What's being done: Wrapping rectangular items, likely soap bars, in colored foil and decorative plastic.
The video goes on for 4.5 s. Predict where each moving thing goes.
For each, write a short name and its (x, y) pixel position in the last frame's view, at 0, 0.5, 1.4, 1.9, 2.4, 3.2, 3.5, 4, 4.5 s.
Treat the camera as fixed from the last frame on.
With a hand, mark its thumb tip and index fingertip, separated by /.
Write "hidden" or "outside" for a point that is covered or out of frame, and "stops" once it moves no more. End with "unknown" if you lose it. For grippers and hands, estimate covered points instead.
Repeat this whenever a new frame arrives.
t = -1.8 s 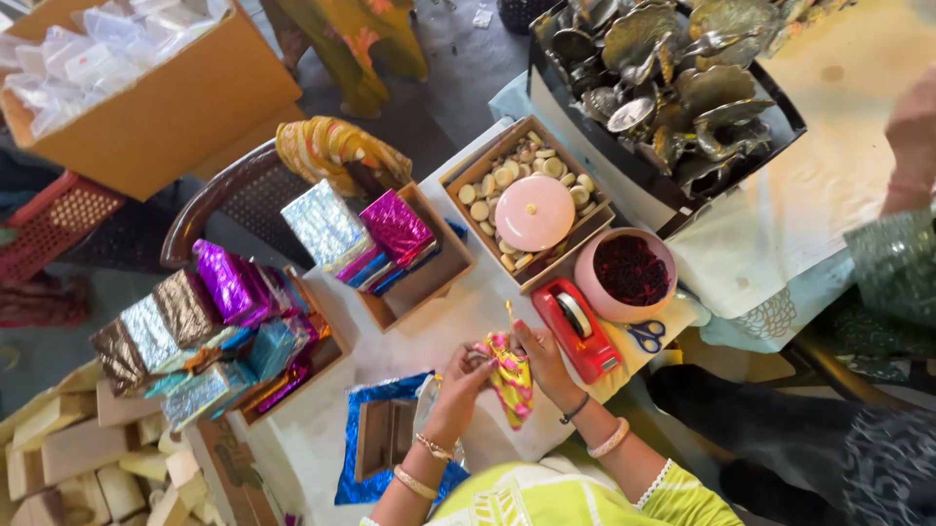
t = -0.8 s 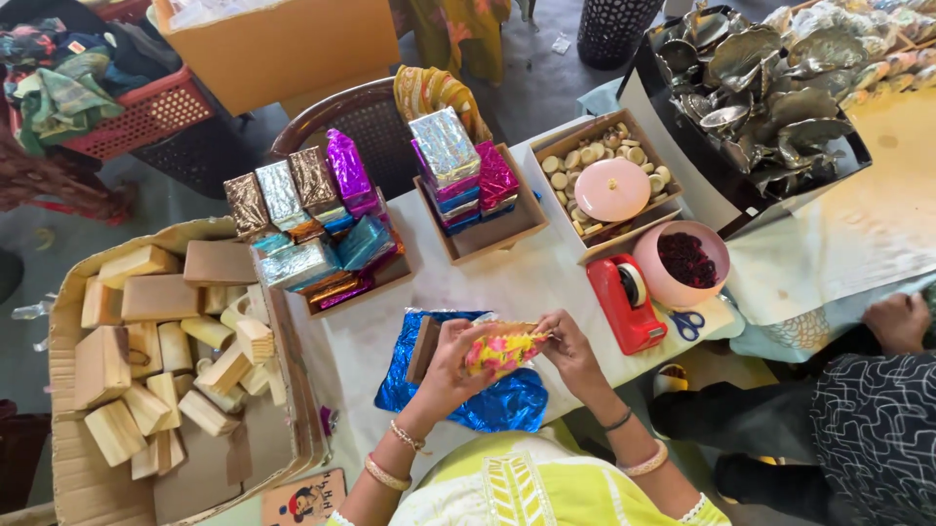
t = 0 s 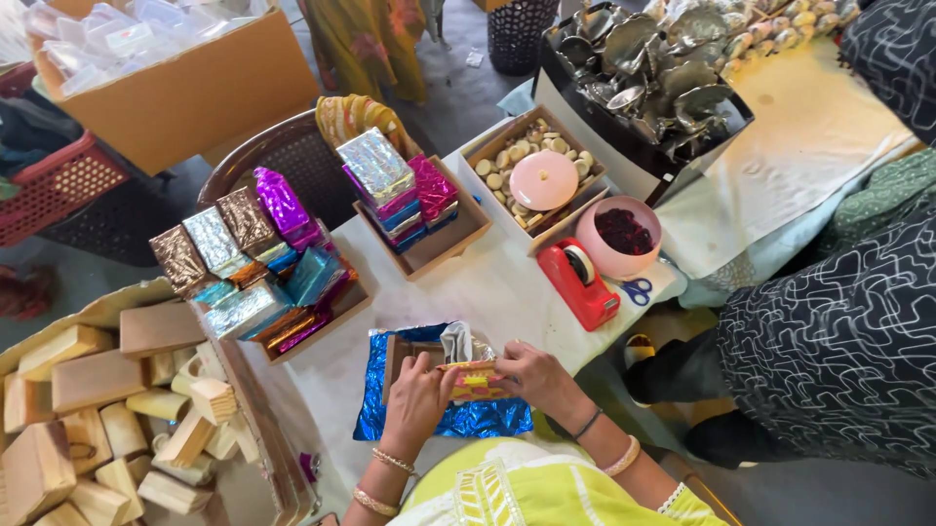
yellow and pink fabric pouch: (475, 380) (483, 362) (496, 320) (505, 305) (505, 302) (500, 308) (498, 307) (497, 307) (474, 313)
pinch of dark red shreds: hidden hidden hidden (630, 222) (533, 266) hidden hidden hidden hidden
pinch of dark red shreds: hidden hidden hidden hidden hidden hidden hidden (571, 249) (493, 301)
left hand: (455, 372)/(443, 381) (462, 363)/(468, 350) (484, 318)/(486, 302) (497, 310)/(500, 295) (500, 309)/(499, 286) (494, 324)/(495, 291) (493, 328)/(493, 292) (500, 322)/(493, 295) (485, 327)/(478, 302)
right hand: (495, 384)/(504, 372) (545, 323)/(540, 311) (597, 244)/(599, 239) (642, 205)/(635, 210) (548, 253)/(535, 260) (610, 249)/(615, 232) (608, 244)/(615, 242) (586, 227)/(580, 236) (495, 293)/(492, 304)

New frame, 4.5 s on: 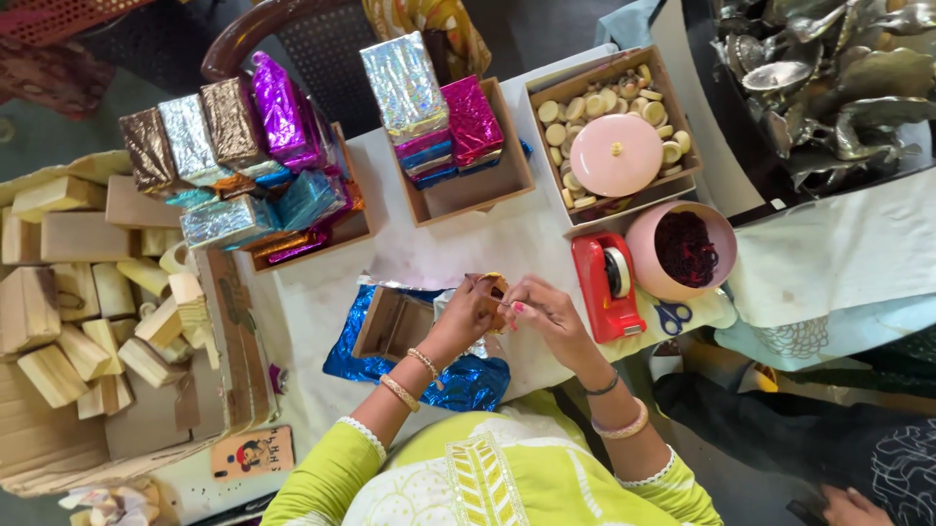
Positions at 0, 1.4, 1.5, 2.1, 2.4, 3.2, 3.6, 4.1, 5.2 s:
yellow and pink fabric pouch: (491, 297) (451, 299) (433, 311) (438, 344) (455, 357) (418, 321) (423, 318) (423, 320) (430, 297)
small brown cardboard box: (392, 324) (392, 324) (392, 324) (392, 324) (392, 324) (385, 315) (382, 316) (383, 314) (388, 305)
crumpled white wrapper: (446, 304) (446, 304) (446, 304) (446, 304) (446, 304) (446, 304) (446, 304) (446, 304) (524, 270)
left hand: (499, 316)/(500, 287) (436, 318)/(425, 283) (420, 331)/(385, 277) (436, 375)/(437, 360) (438, 379)/(438, 355) (428, 331)/(425, 322) (414, 347)/(418, 319) (425, 346)/(417, 329) (420, 325)/(425, 308)
right hand: (517, 305)/(509, 314) (476, 304)/(461, 286) (462, 296)/(449, 283) (449, 350)/(435, 321) (461, 392)/(453, 367) (421, 304)/(416, 301) (425, 318)/(416, 302) (431, 308)/(417, 287) (512, 271)/(498, 261)

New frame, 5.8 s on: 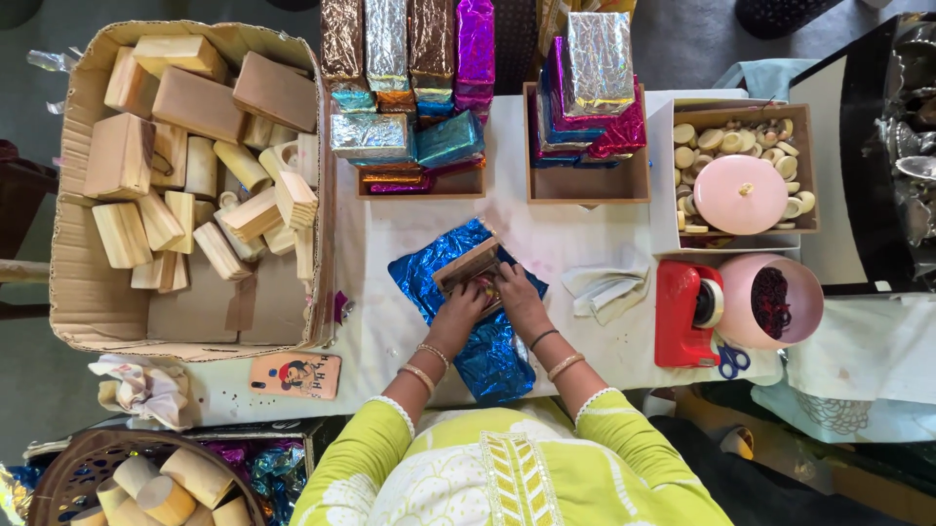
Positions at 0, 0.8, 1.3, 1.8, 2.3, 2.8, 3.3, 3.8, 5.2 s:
small brown cardboard box: (472, 275) (470, 276) (484, 280) (491, 285) (492, 288) (491, 288) (495, 300) (565, 277) (584, 274)
left hand: (474, 310)/(485, 290) (467, 327)/(462, 305) (476, 302)/(470, 282) (487, 320)/(495, 284) (478, 325)/(496, 280) (473, 325)/(484, 274) (479, 336)/(478, 288) (452, 340)/(456, 281) (456, 301)/(461, 286)
right hand: (505, 289)/(495, 281) (479, 300)/(481, 283) (487, 304)/(492, 291) (517, 297)/(522, 291) (510, 297)/(518, 287) (556, 343)/(561, 333) (499, 309)/(507, 292) (567, 278)/(586, 265) (506, 314)/(511, 308)

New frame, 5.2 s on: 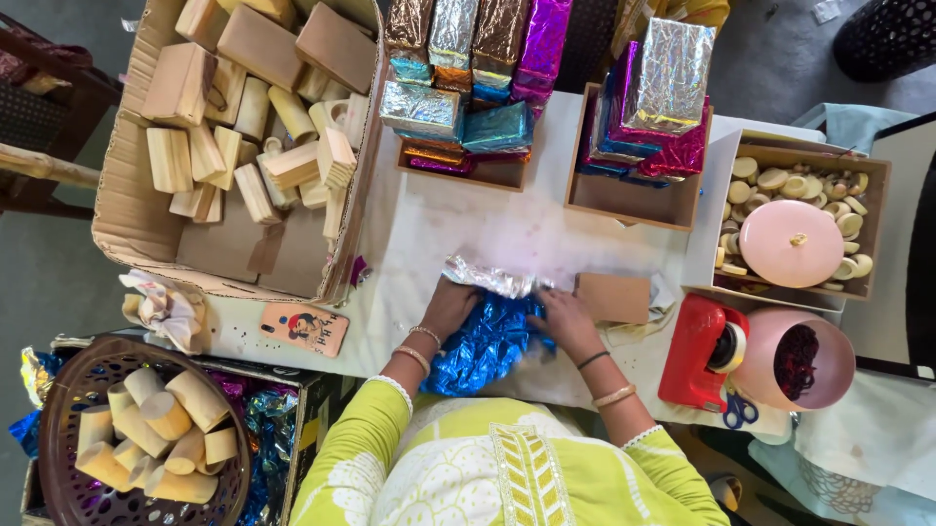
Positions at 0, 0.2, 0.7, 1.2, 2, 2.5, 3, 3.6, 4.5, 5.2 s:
blue and silver foil sheet: (486, 324) (494, 324) (489, 308) (495, 308) (508, 272) (509, 270) (505, 274) (501, 295) stops
left hand: (479, 297)/(486, 282) (483, 293)/(483, 271) (456, 277)/(451, 276) (473, 302)/(477, 300) (336, 365)/(331, 365) (306, 412)/(306, 398) (315, 389)/(309, 388) (501, 316)/(501, 282) (483, 276)/(495, 266) (483, 279)/(486, 282)
right hand: (526, 319)/(531, 314) (533, 327)/(538, 283) (530, 333)/(534, 266) (534, 336)/(535, 265) (565, 285)/(549, 249) (553, 311)/(554, 246) (556, 292)/(548, 249) (550, 311)/(552, 263) (549, 326)/(561, 267) (547, 326)/(557, 265)

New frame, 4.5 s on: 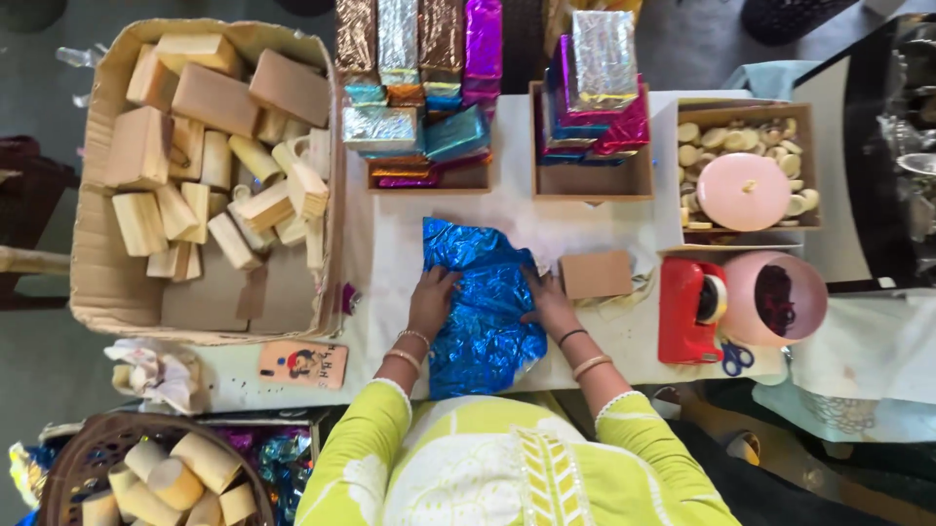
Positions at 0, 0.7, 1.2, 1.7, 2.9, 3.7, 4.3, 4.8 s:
blue and silver foil sheet: (480, 307) (479, 307) (476, 306) (499, 309) (493, 325) (501, 298) (508, 301) (492, 320)
left hand: (450, 287)/(460, 275) (451, 290)/(454, 293) (434, 276)/(436, 276) (323, 366)/(316, 365) (428, 345)/(420, 304) (479, 272)/(486, 256) (455, 355)/(476, 352) (445, 379)/(465, 377)
right hand: (524, 324)/(523, 265) (522, 324)/(519, 264) (538, 310)/(521, 266) (529, 310)/(529, 259) (528, 323)/(528, 276) (493, 303)/(490, 284) (574, 309)/(548, 297) (572, 333)/(542, 317)

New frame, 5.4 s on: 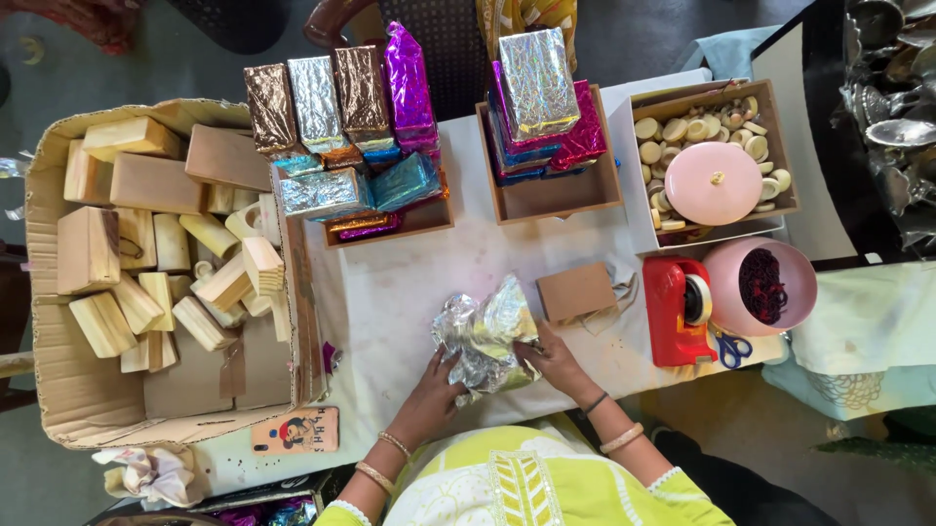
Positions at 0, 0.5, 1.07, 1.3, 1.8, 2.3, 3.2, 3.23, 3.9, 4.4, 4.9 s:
small brown cardboard box: (575, 291) (575, 291) (573, 287) (573, 287) (557, 291) (498, 314) (510, 326) (510, 325) (512, 330) (495, 343) (495, 343)
purple foil-wrapped packet: (408, 77) (408, 77) (408, 77) (408, 77) (408, 77) (408, 77) (402, 48) (401, 46) (513, 204) (496, 303) (484, 305)
left hand: (452, 404)/(468, 389) (497, 362)/(487, 354) (500, 338)/(500, 307) (504, 329)/(497, 285) (506, 324)/(483, 276) (456, 324)/(457, 285) (433, 91)/(414, 21) (430, 91)/(411, 22) (520, 224)/(507, 167) (501, 332)/(496, 265) (477, 318)/(474, 295)
right hand: (517, 347)/(518, 314) (532, 354)/(536, 320) (570, 308)/(578, 261) (579, 309)/(576, 261) (560, 317)/(567, 286) (508, 339)/(505, 312) (524, 350)/(528, 327) (525, 350)/(530, 327) (533, 311)/(540, 287) (493, 329)/(499, 278) (491, 330)/(497, 299)

